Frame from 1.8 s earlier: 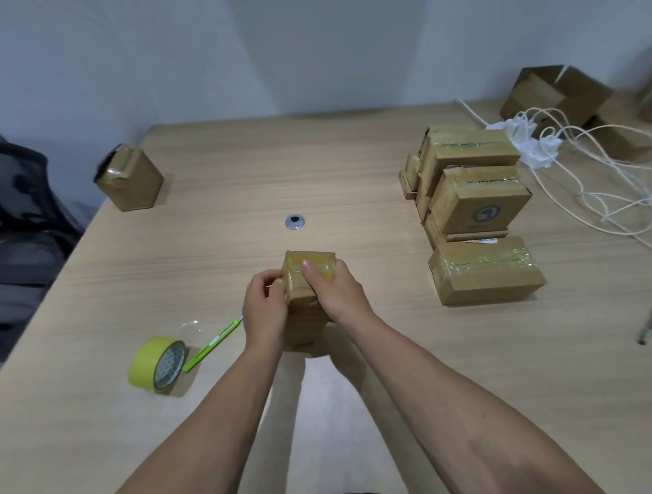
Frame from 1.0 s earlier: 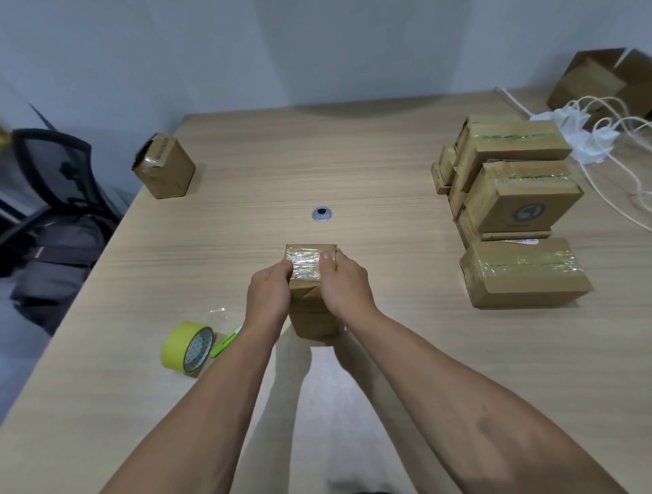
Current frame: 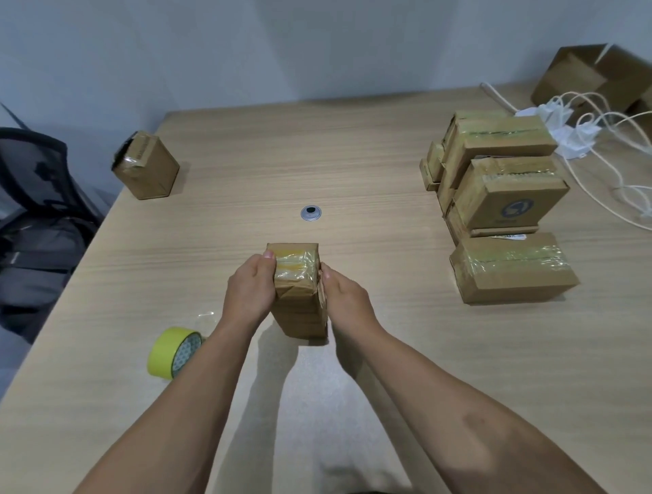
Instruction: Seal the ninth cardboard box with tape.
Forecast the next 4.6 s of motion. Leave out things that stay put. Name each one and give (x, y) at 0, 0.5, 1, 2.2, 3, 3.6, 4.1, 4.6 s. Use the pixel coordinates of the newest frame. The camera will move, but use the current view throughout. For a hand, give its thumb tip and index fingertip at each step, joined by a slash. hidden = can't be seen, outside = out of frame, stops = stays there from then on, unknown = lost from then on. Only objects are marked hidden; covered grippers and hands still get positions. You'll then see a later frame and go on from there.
long cardboard box with white label: (297, 288) (311, 300) (322, 325) (323, 330) (326, 330) (332, 279) (324, 291) (318, 303)
left hand: (265, 250)/(278, 271) (259, 282)/(278, 288) (293, 310)/(281, 312) (269, 326)/(275, 325) (277, 318)/(283, 320) (297, 288)/(301, 279) (290, 270)/(312, 273) (299, 270)/(317, 283)
right hand: (330, 271)/(312, 270) (352, 284)/(376, 283) (336, 309)/(385, 285) (386, 303)/(380, 290) (394, 303)/(373, 310) (358, 243)/(348, 264) (343, 246)/(345, 256) (328, 257)/(329, 269)

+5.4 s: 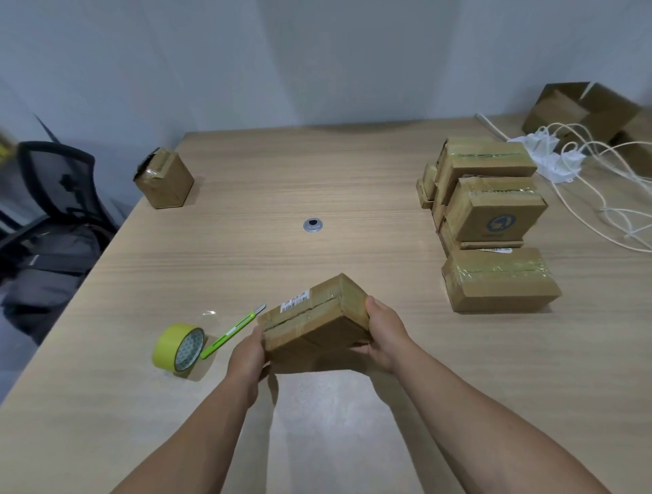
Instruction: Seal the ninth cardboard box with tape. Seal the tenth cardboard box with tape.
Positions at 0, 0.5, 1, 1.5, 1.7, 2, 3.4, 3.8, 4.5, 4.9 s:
long cardboard box with white label: (314, 319) (303, 322) (302, 324) (316, 304) (338, 292) (380, 284) (494, 256) (503, 252) stops
left hand: (256, 325)/(272, 337) (244, 319)/(251, 332) (237, 308)/(249, 312) (255, 295)/(261, 295) (280, 284)/(285, 285) (327, 276)/(328, 274) (448, 246)/(438, 247) (416, 271)/(411, 271) (253, 300)/(248, 298) (180, 273)/(184, 271)
right hand: (365, 299)/(348, 301) (370, 306)/(357, 316) (355, 313)/(346, 314) (364, 292)/(363, 288) (395, 281)/(390, 274) (447, 276)/(445, 262) (580, 249)/(586, 239) (497, 263)/(483, 259) (304, 288)/(307, 288) (230, 278)/(235, 290)

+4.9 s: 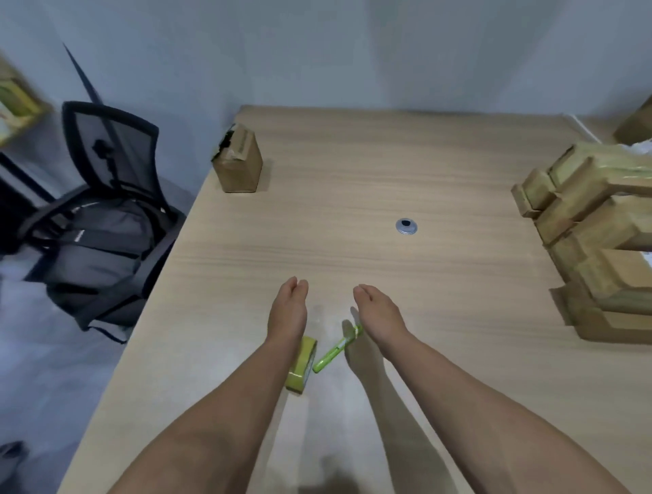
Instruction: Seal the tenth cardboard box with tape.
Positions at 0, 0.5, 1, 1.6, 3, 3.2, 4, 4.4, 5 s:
small cardboard box with printed flaps: (237, 159) (237, 159) (237, 159) (239, 161) (383, 280) (414, 306) (428, 325) (419, 330) (429, 328)
left hand: (301, 280)/(294, 275) (217, 240)/(216, 239) (204, 188)/(205, 191) (215, 175)/(223, 179) (355, 286)/(366, 301) (390, 313)/(400, 325) (404, 331)/(418, 340) (384, 322)/(400, 331) (389, 302)/(400, 305)
right hand: (360, 290)/(356, 301) (281, 237)/(280, 241) (258, 186)/(258, 192) (253, 168)/(256, 171) (417, 286)/(404, 295) (442, 316)/(427, 323) (464, 322)/(450, 320) (480, 315)/(477, 303) (491, 317)/(472, 332)

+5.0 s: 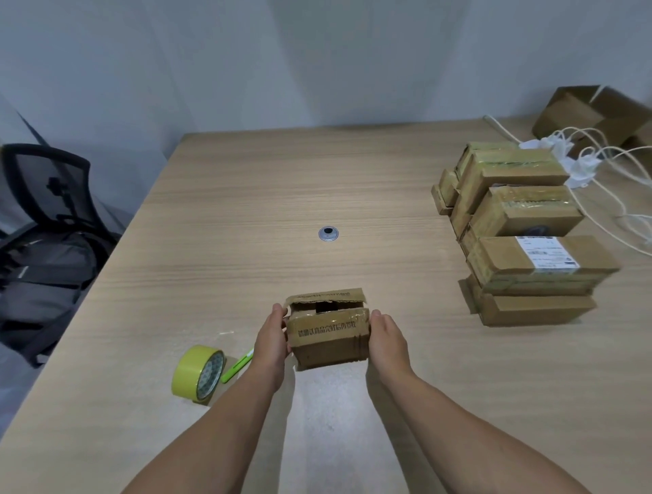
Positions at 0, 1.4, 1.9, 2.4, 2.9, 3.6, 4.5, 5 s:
small cardboard box with printed flaps: (327, 328) (334, 328) (334, 328) (334, 328) (334, 328) (320, 332) (324, 343) (334, 355)
yellow-green tape roll: (199, 373) (199, 373) (207, 378) (212, 379) (209, 347) (246, 329) (306, 318) (324, 327)
left hand: (280, 307)/(296, 308) (156, 376)/(157, 385) (200, 331)/(203, 342) (207, 349)/(211, 338) (206, 312)/(209, 312) (256, 290)/(257, 298) (342, 301)/(340, 308) (363, 304)/(358, 308)
right hand: (378, 311)/(365, 328) (227, 348)/(222, 357) (229, 352)/(224, 356) (227, 344)/(223, 340) (234, 310)/(235, 302) (318, 306)/(316, 284) (349, 322)/(348, 321) (356, 324)/(352, 315)

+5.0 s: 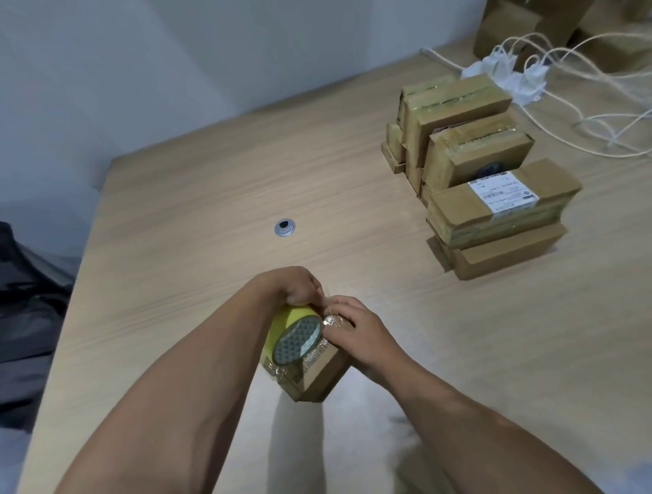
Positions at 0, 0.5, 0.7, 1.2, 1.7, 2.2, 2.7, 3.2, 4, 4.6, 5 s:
small cardboard box with printed flaps: (314, 359) (315, 362) (314, 363) (318, 363) (313, 365) (312, 363) (310, 371) (312, 362) (307, 362) (301, 363) (301, 363)
yellow-green tape roll: (293, 335) (296, 340) (300, 341) (306, 341) (301, 344) (296, 342) (284, 354) (261, 374) (255, 385) (216, 429) (235, 429)
left hand: (326, 301)/(321, 307) (328, 310)/(312, 308) (332, 315)/(311, 313) (329, 310)/(311, 307) (323, 287)/(316, 289) (297, 312)/(302, 316) (276, 341)/(266, 365) (259, 353)/(254, 376) (245, 379)/(248, 397) (232, 392)/(226, 412) (250, 397)/(238, 421)
right hand: (321, 327)/(317, 317) (341, 303)/(336, 312) (348, 301)/(338, 314) (339, 303)/(336, 296) (339, 306)/(330, 302) (315, 293)/(316, 282) (301, 309)/(297, 319) (303, 307)/(301, 316) (304, 306)/(320, 313) stops

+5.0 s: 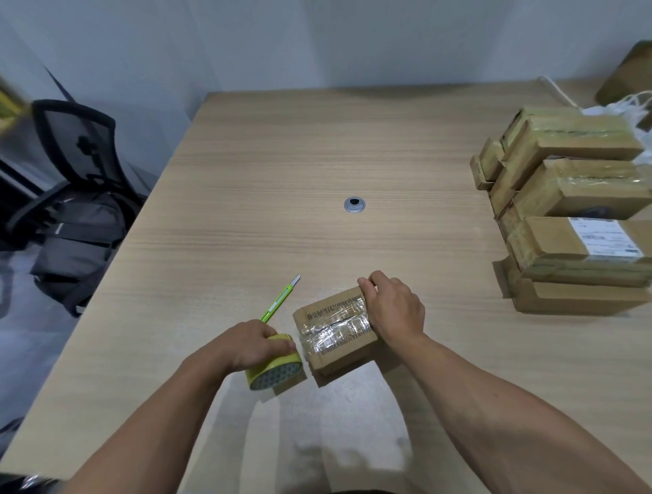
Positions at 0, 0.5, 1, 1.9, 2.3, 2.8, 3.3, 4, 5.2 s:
small cardboard box with printed flaps: (338, 331) (339, 330) (344, 321) (366, 330) (370, 331) (370, 322) (364, 320) stops
yellow-green tape roll: (273, 363) (289, 358) (284, 321) (373, 299) (379, 302) (345, 304) (297, 313) (309, 319) (310, 315)
left hand: (295, 340)/(277, 357) (308, 337)/(290, 353) (290, 303)/(287, 310) (383, 271)/(361, 294) (384, 285)/(371, 298) (364, 288)/(346, 298) (341, 296)/(308, 294) (338, 309)/(318, 310) (297, 304)/(304, 299)
right hand: (366, 276)/(374, 289) (367, 276)/(369, 296) (387, 283)/(390, 309) (395, 274)/(387, 267) (396, 280)/(387, 273) (395, 282)/(388, 275) (390, 281)/(384, 279) (391, 282)/(388, 274) (380, 291)/(380, 276)

